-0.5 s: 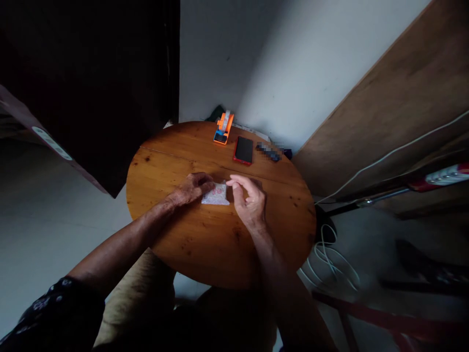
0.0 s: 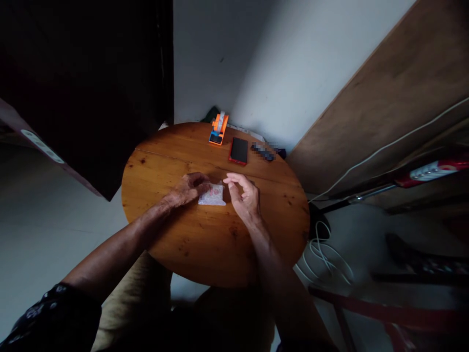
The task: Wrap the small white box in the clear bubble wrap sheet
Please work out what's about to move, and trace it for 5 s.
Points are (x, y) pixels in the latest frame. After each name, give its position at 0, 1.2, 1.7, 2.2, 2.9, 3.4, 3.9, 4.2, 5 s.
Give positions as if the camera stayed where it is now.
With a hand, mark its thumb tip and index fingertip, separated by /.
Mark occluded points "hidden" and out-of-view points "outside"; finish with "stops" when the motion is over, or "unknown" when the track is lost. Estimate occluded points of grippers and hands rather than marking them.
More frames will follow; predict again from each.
small white box: (213, 193) (213, 193) (213, 193) (213, 193) (213, 193) (213, 194) (212, 197) (213, 203) (217, 210)
left hand: (212, 185)/(211, 184) (202, 178)/(200, 174) (209, 183)/(205, 178) (209, 185)/(206, 177) (208, 186)/(206, 177) (208, 186)/(207, 177) (211, 188)/(208, 178) (213, 193)/(214, 181) (215, 186)/(205, 193)
right hand: (232, 183)/(225, 176) (238, 181)/(232, 174) (227, 183)/(224, 173) (228, 179)/(226, 174) (230, 182)/(227, 177) (219, 194)/(216, 189) (222, 185)/(218, 188) (227, 181)/(224, 184) (222, 185)/(224, 176)

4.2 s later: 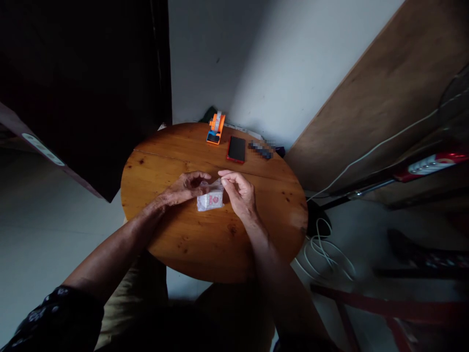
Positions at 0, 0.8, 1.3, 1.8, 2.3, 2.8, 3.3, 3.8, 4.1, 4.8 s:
small white box: (211, 200) (215, 207) (213, 213) (213, 211) (214, 204) (212, 203) (214, 194) stops
clear bubble wrap sheet: (210, 198) (213, 199) (217, 198) (218, 198) (220, 189) (221, 187) (219, 183) (219, 185) (218, 188) (212, 205)
left hand: (211, 191)/(211, 180) (212, 184)/(203, 191) (213, 187)/(207, 188) (214, 185)/(207, 186) (204, 176)/(198, 180) (210, 189)/(201, 191) (187, 179)/(187, 181) (202, 185)/(206, 176) (206, 181)/(207, 177) (212, 207)/(216, 176)
right hand: (224, 179)/(221, 182) (219, 183)/(222, 174) (227, 177)/(228, 175) (217, 184)/(223, 179) (240, 174)/(240, 179) (238, 173)/(239, 178) (247, 174)/(246, 177) (239, 175)/(237, 171) (237, 175)/(226, 185) (216, 206)/(214, 188)

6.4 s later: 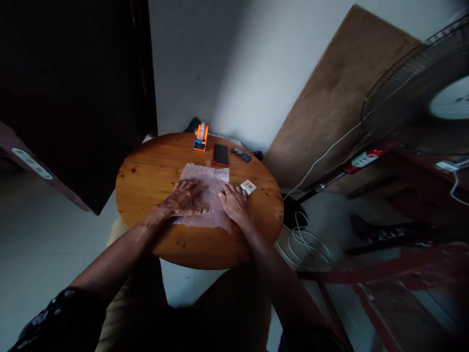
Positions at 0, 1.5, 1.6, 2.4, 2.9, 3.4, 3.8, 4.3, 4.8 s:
small white box: (248, 187) (248, 187) (248, 187) (243, 183) (212, 192) (205, 194) stops
clear bubble wrap sheet: (205, 197) (202, 192) (202, 193) (202, 196) (202, 196) (202, 196) (202, 196) (202, 196) (204, 187)
left hand: (206, 212)/(205, 187) (216, 190)/(218, 182) (212, 199)/(214, 187) (210, 211)/(210, 191) (199, 211)/(194, 186) (197, 215)/(191, 189) (197, 216)/(192, 189) (191, 229)/(191, 202) (194, 200)/(195, 200)
right hand: (220, 192)/(222, 188) (220, 190)/(219, 185) (220, 191)/(218, 186) (243, 187)/(245, 174) (212, 201)/(211, 181) (210, 201)/(207, 183) (210, 201)/(207, 183) (211, 203)/(207, 184) (225, 191)/(218, 180)

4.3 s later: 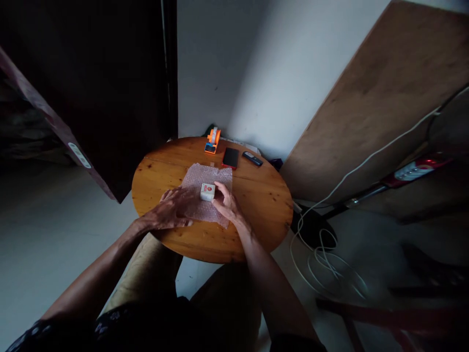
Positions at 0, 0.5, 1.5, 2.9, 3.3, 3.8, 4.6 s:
clear bubble wrap sheet: (205, 195) (209, 184) (210, 182) (208, 183) (207, 184) (207, 184) (212, 180)
left hand: (191, 221)/(195, 196) (195, 193)/(197, 194) (211, 186)/(203, 187) (194, 184)/(195, 178) (185, 189)/(180, 185) (188, 187)/(184, 189) (205, 185)/(206, 187)
right hand: (213, 200)/(212, 182) (224, 188)/(221, 178) unknown

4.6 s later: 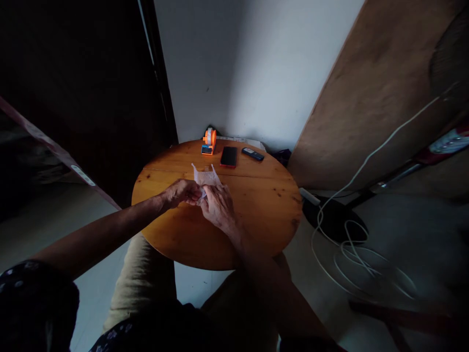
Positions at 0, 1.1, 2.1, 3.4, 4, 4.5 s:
left hand: (199, 190)/(200, 191) (207, 196)/(210, 198) (208, 198)/(212, 180) (208, 193)/(207, 192) (208, 195)/(213, 192) (207, 195)/(212, 192)
right hand: (204, 199)/(201, 193) (221, 195)/(222, 195) (207, 196)/(206, 194) (209, 188)/(202, 180) (216, 177)/(221, 183) (209, 179)/(212, 180)

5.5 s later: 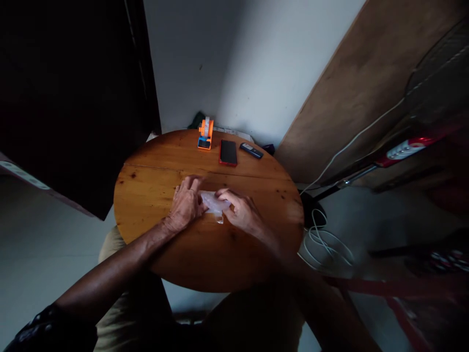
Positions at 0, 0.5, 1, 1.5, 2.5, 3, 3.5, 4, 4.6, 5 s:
small white box: hidden (212, 208) (208, 202) (208, 203) (207, 201) (207, 197) stops
clear bubble wrap sheet: (213, 203) (212, 208) (209, 194) (208, 195) (206, 196) stops
left hand: (203, 203)/(205, 183) (206, 211)/(213, 198) (210, 196)/(209, 187) (211, 200)/(210, 185) (210, 194)/(205, 179) (208, 189)/(202, 178) (205, 186)/(204, 181) (204, 183)/(201, 181) (196, 184)/(194, 178) (201, 187)/(199, 180)
right hand: (226, 207)/(215, 203) (219, 209)/(212, 205) (212, 188)/(212, 191) (212, 197)/(212, 189) (209, 176)/(208, 183) (210, 184)/(208, 190) (210, 193)/(203, 196) (235, 170)/(230, 177) (216, 194)/(214, 191) (210, 199)/(206, 196)

